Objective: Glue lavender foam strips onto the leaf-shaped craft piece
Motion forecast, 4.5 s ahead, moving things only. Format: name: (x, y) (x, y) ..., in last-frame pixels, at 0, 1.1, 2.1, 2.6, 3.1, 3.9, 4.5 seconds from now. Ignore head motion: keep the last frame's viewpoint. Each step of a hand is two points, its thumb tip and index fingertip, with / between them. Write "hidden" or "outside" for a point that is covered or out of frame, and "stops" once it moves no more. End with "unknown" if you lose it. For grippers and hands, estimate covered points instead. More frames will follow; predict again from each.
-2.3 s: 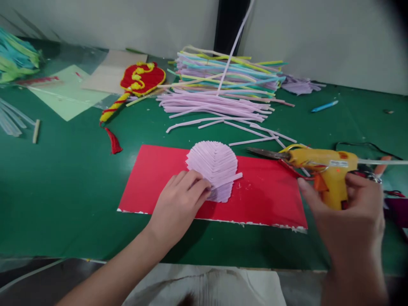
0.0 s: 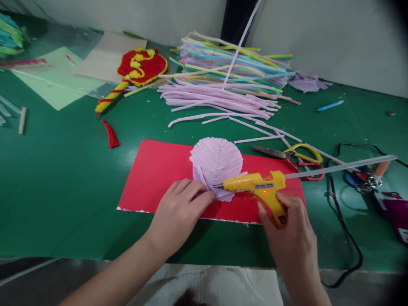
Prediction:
yellow hot glue gun: (265, 189) (277, 189) (288, 188) (290, 186) (328, 183) (324, 179) (324, 179)
bent lavender strip: (215, 197) (216, 197) (216, 197) (216, 197) (217, 198) (219, 188) (218, 187)
left hand: (206, 199)/(211, 198) (205, 198)/(212, 197) (205, 198)/(213, 197) (205, 200)/(213, 198) (206, 200)/(212, 199) (209, 189)/(216, 190) (207, 189)/(216, 190)
right hand: (263, 206)/(273, 195) (272, 207)/(282, 197) (282, 205)/(292, 198) (285, 205)/(296, 198) (308, 190)/(333, 188) (247, 176)/(247, 172) (249, 173)/(249, 173)

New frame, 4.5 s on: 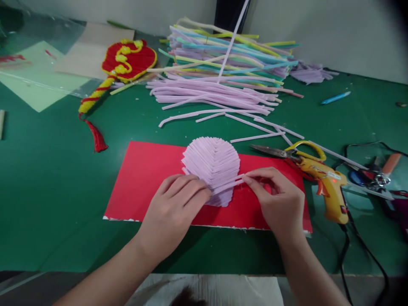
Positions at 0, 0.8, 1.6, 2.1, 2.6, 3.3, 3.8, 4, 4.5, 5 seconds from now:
left hand: (201, 196)/(211, 196) (198, 195)/(208, 191) (199, 216)/(210, 198) (200, 215)/(210, 195) (203, 217)/(210, 193) (211, 220)/(214, 191) stops

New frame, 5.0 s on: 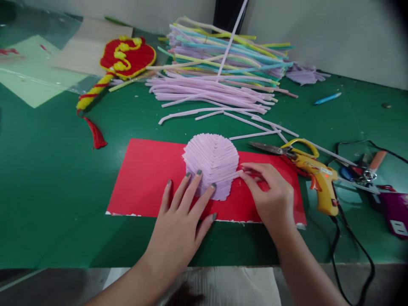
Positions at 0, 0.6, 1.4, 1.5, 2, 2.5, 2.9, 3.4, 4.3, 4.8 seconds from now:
right hand: (246, 173)/(243, 167) (241, 187)/(241, 177) (318, 148)/(303, 155) (300, 143)/(280, 151) (218, 216)/(223, 187) (216, 212)/(224, 183) (216, 209)/(220, 182) (216, 207)/(219, 180) (221, 212)/(225, 182) (208, 211)/(206, 184)

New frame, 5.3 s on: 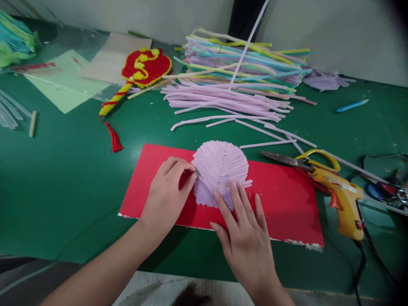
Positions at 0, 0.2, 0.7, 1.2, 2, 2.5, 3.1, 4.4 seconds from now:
yellow hot glue gun: (342, 192) (342, 192) (342, 192) (342, 192) (342, 192) (342, 192) (337, 189) outside
lavender leaf-shaped craft piece: (221, 173) (221, 173) (221, 173) (221, 174) (225, 175) (212, 185) (213, 183) (207, 172)
bent lavender strip: (215, 194) (215, 193) (215, 195) (217, 196) hidden hidden hidden (232, 177)
left hand: (193, 173)/(194, 172) (193, 174)/(194, 172) (193, 174)/(195, 170) (198, 153)/(197, 138) (194, 179)/(181, 141) (188, 213)/(185, 191) (198, 215)/(220, 202) (215, 199)/(215, 194)
right hand: (215, 219)/(214, 193) (216, 219)/(214, 193) (216, 220)/(214, 193) (216, 221)/(217, 193) (257, 209)/(275, 175) (267, 172)/(264, 156) (346, 194)/(339, 201) outside/(397, 210)

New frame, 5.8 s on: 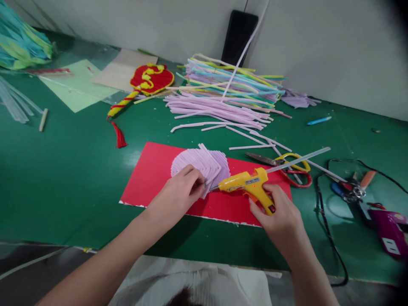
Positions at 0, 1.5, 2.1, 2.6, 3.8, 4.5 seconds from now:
yellow hot glue gun: (252, 184) (255, 181) (258, 177) (262, 174) (312, 188) (312, 188)
left hand: (202, 185)/(203, 187) (203, 186)/(204, 188) (204, 187)/(204, 189) (203, 186)/(204, 188) (209, 192)/(209, 194) (208, 193)/(209, 195)
right hand: (254, 200)/(258, 189) (258, 198)/(261, 188) (260, 194)/(263, 186) (262, 192)/(266, 184) (260, 189)/(245, 168) (239, 189)/(215, 176)

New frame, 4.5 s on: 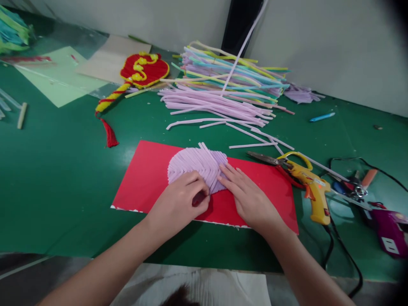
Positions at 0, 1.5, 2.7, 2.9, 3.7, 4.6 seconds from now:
left hand: (207, 196)/(208, 198) (200, 204)/(206, 198) (199, 198)/(203, 191) (195, 189)/(199, 182) (193, 185)/(199, 181) (193, 183)/(199, 180)
right hand: (240, 191)/(214, 178) (237, 195)/(213, 185) (238, 195)/(215, 185) (238, 195)/(214, 188) (235, 194)/(212, 191) (232, 200)/(210, 199)

